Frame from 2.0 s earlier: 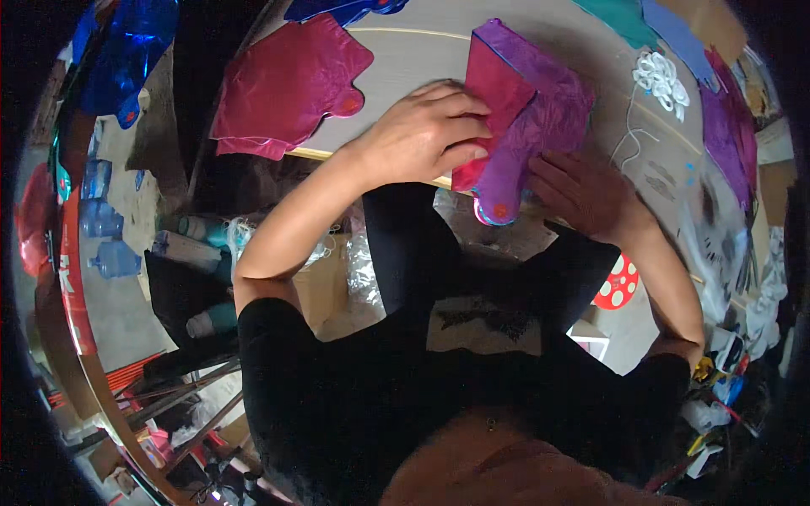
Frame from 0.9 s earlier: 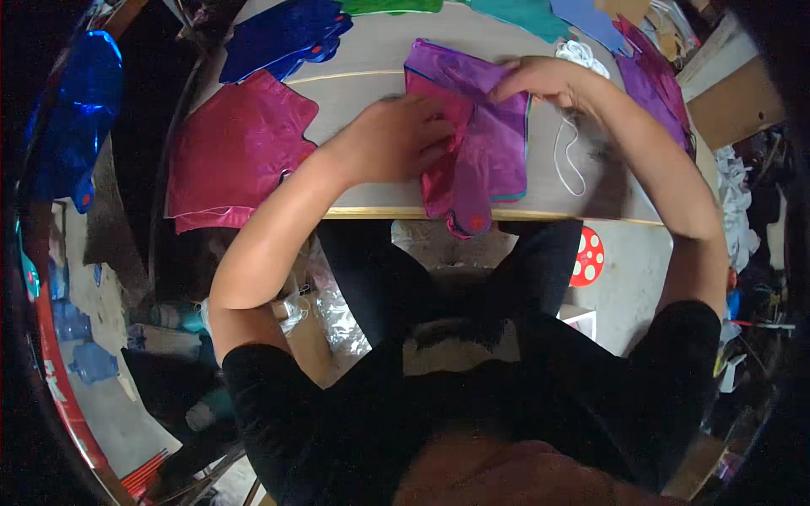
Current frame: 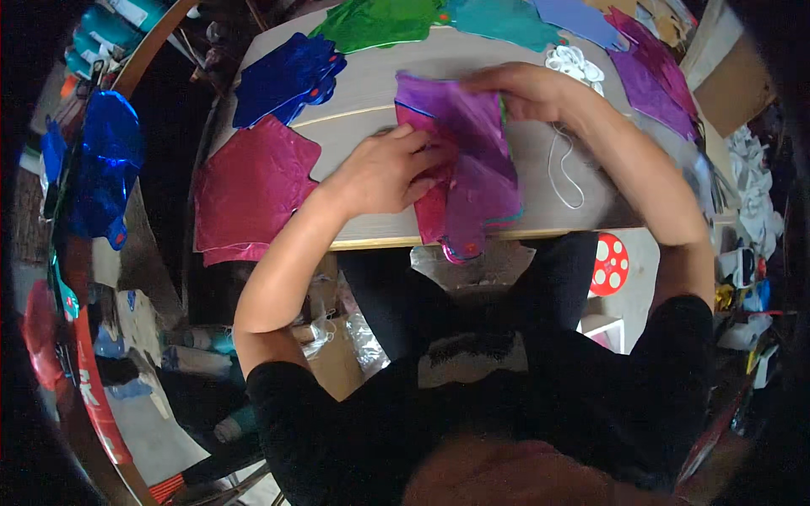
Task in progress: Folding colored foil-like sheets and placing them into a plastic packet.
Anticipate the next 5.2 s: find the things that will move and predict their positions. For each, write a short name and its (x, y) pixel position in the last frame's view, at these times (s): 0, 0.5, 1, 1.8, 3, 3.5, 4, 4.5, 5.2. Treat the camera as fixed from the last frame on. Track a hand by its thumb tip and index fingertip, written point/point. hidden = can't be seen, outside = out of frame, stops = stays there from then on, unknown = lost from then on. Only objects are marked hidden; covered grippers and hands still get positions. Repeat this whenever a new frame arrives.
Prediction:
pink and purple layered foil sheet bundle: (461, 162) (450, 169) (435, 170) (440, 173) (441, 170) (444, 172) (443, 172) (443, 169) (439, 161)
left hand: (428, 183)/(446, 159) (429, 185)/(446, 158) (434, 184)/(435, 140) (430, 185)/(432, 146) (435, 188)/(435, 156) (438, 190)/(438, 155) (436, 192)/(436, 153) (435, 185)/(441, 141) (431, 190)/(428, 127)
right hand: (465, 96)/(459, 103) (477, 137)/(476, 114) (448, 176)/(440, 152) (477, 239)/(466, 202) (482, 195)/(440, 116) (475, 179)/(435, 115) (471, 232)/(464, 182) (482, 207)/(472, 166) (472, 170)/(480, 116)

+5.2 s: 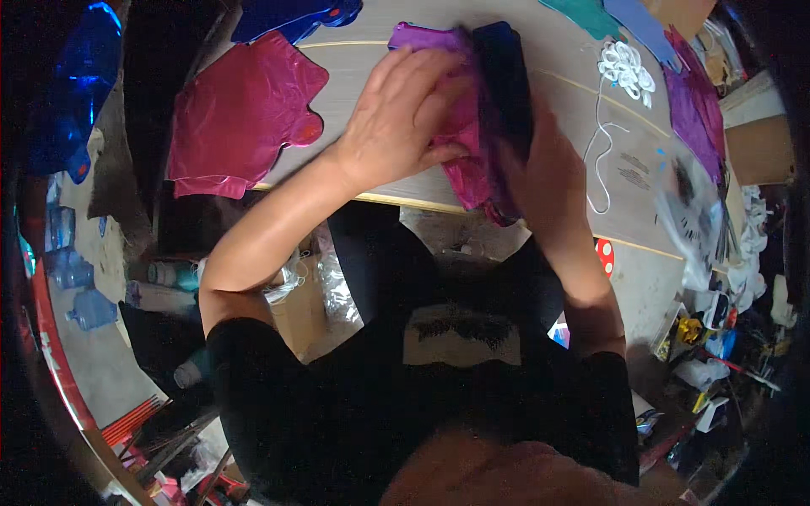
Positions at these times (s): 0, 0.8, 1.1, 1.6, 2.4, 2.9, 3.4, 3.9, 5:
pink and purple layered foil sheet bundle: (473, 119) (470, 122) (464, 124) (467, 129) stops
left hand: (455, 149)/(473, 79) (460, 150)/(465, 105) (461, 149)/(465, 98) (461, 144)/(464, 70) (457, 146)/(464, 89) (457, 148)/(462, 96) (445, 130)/(470, 99) (450, 146)/(473, 111) (465, 156)/(468, 115)
right hand: (508, 139)/(533, 84) (486, 69)/(483, 50) (469, 87)/(458, 67) (461, 101)/(453, 77) (529, 177)/(510, 131) (526, 186)/(504, 140) (512, 212)/(494, 169) (514, 214)/(502, 181) (502, 155)/(479, 97)

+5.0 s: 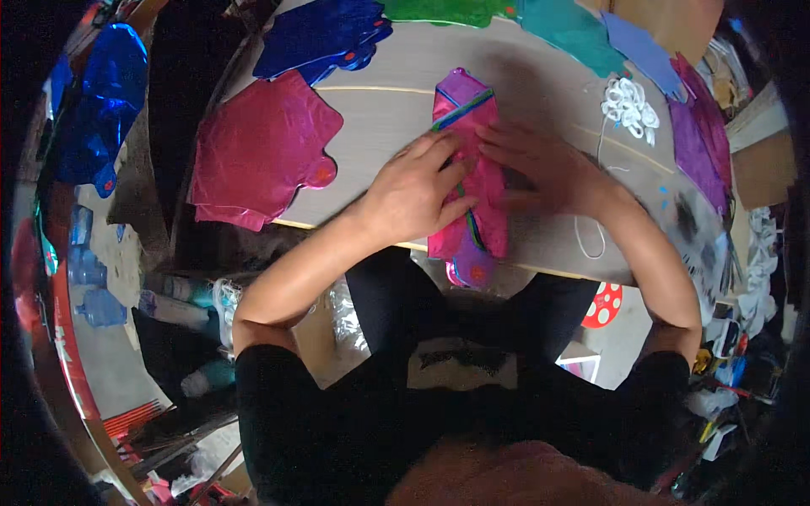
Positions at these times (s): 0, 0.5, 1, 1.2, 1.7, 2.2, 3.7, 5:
pink and purple layered foil sheet bundle: (471, 177) (474, 173) (470, 183) (470, 182) (471, 183) (478, 212) (490, 200) (494, 158)
left hand: (468, 202)/(472, 163) (471, 202)/(472, 164) (424, 239)/(430, 209) (430, 266)/(437, 234) (433, 265)/(456, 203) (441, 258)/(469, 219) (452, 215)/(460, 196) (468, 172)/(459, 155)
right hand: (504, 200)/(484, 144) (499, 176)/(488, 107) (506, 227)/(492, 159) (505, 222)/(494, 154) (505, 219)/(494, 155) (510, 263)/(503, 192) (522, 236)/(510, 201) (514, 198)/(518, 185)

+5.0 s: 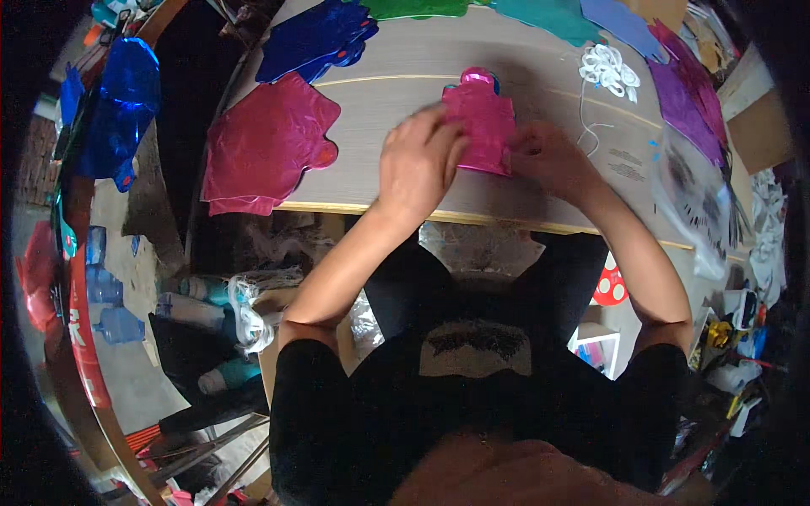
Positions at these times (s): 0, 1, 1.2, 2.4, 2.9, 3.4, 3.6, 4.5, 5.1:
pink and purple layered foil sheet bundle: (481, 126) (482, 130) (481, 133) (496, 209) (512, 152) (515, 157) (509, 154) (504, 149) (499, 140)
left hand: (457, 140)/(447, 126) (459, 164)/(447, 155) (459, 165)/(448, 156) (457, 235)/(466, 223) (472, 192)/(462, 171) (472, 184)/(462, 153) (470, 185)/(460, 153) (502, 225)/(524, 170) (501, 220)/(511, 177)
right hand: (505, 162)/(508, 151) (517, 184)/(519, 170) (518, 183)/(522, 165) (540, 241)/(532, 222) (543, 213)/(546, 206) (542, 204)/(560, 169) (537, 196)/(543, 166) (537, 183)/(538, 150) (531, 199)/(531, 146)

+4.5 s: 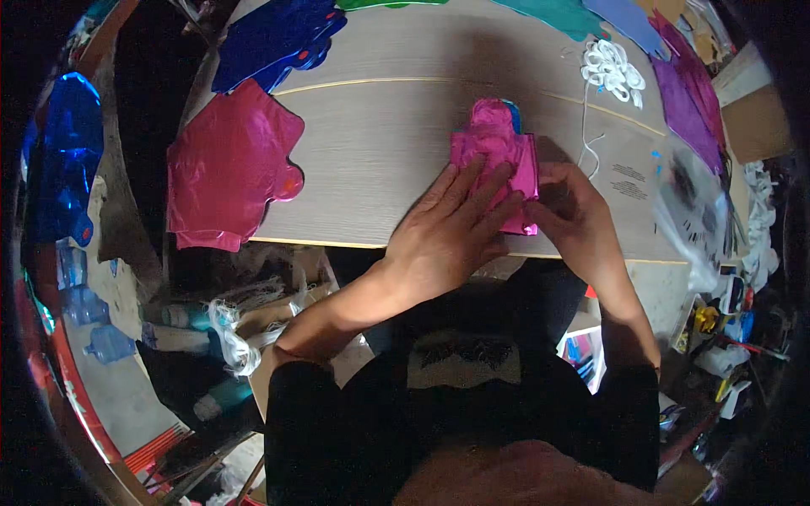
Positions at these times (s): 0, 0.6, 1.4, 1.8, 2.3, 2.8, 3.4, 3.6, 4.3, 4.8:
left hand: (493, 252)/(520, 195) (492, 249)/(503, 200) (481, 238)/(499, 173) (484, 230)/(501, 165) (488, 229)/(503, 165) (486, 232)/(500, 170) (489, 227)/(507, 177) (489, 228)/(507, 179) (488, 219)/(505, 171) (492, 225)/(505, 173)
right hand: (532, 206)/(535, 168) (524, 222)/(527, 164) (522, 176)/(519, 131) (507, 175)/(491, 135) (520, 169)/(531, 108) (521, 151)/(531, 97) (509, 129)/(508, 76) (504, 128)/(499, 75) (545, 146)/(523, 118) (532, 161)/(504, 140)

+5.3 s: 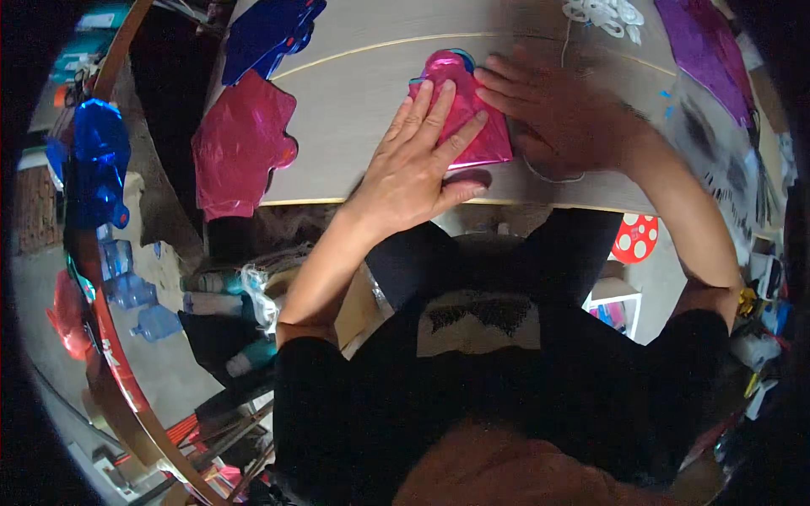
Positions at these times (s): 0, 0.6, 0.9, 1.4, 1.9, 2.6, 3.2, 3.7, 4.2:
pink and purple layered foil sheet bundle: (461, 114) (462, 113) (461, 112) (458, 113) (460, 115) (450, 129) (432, 126) (442, 178) (444, 186)
left hand: (482, 190)/(482, 122) (456, 203)/(442, 151) (472, 196)/(477, 135) (474, 206)/(487, 147) (473, 211)/(486, 151) (486, 207)/(487, 160) (434, 192)/(360, 144) (413, 173)/(414, 147) (408, 182)/(417, 155)
right hand: (519, 136)/(485, 89) (512, 139)/(491, 86) (507, 143)/(489, 87) (505, 176)/(483, 103) (506, 187)/(500, 123) (483, 110)/(494, 119) (482, 133)/(484, 113) (499, 172)/(489, 156) (489, 196)/(496, 164)

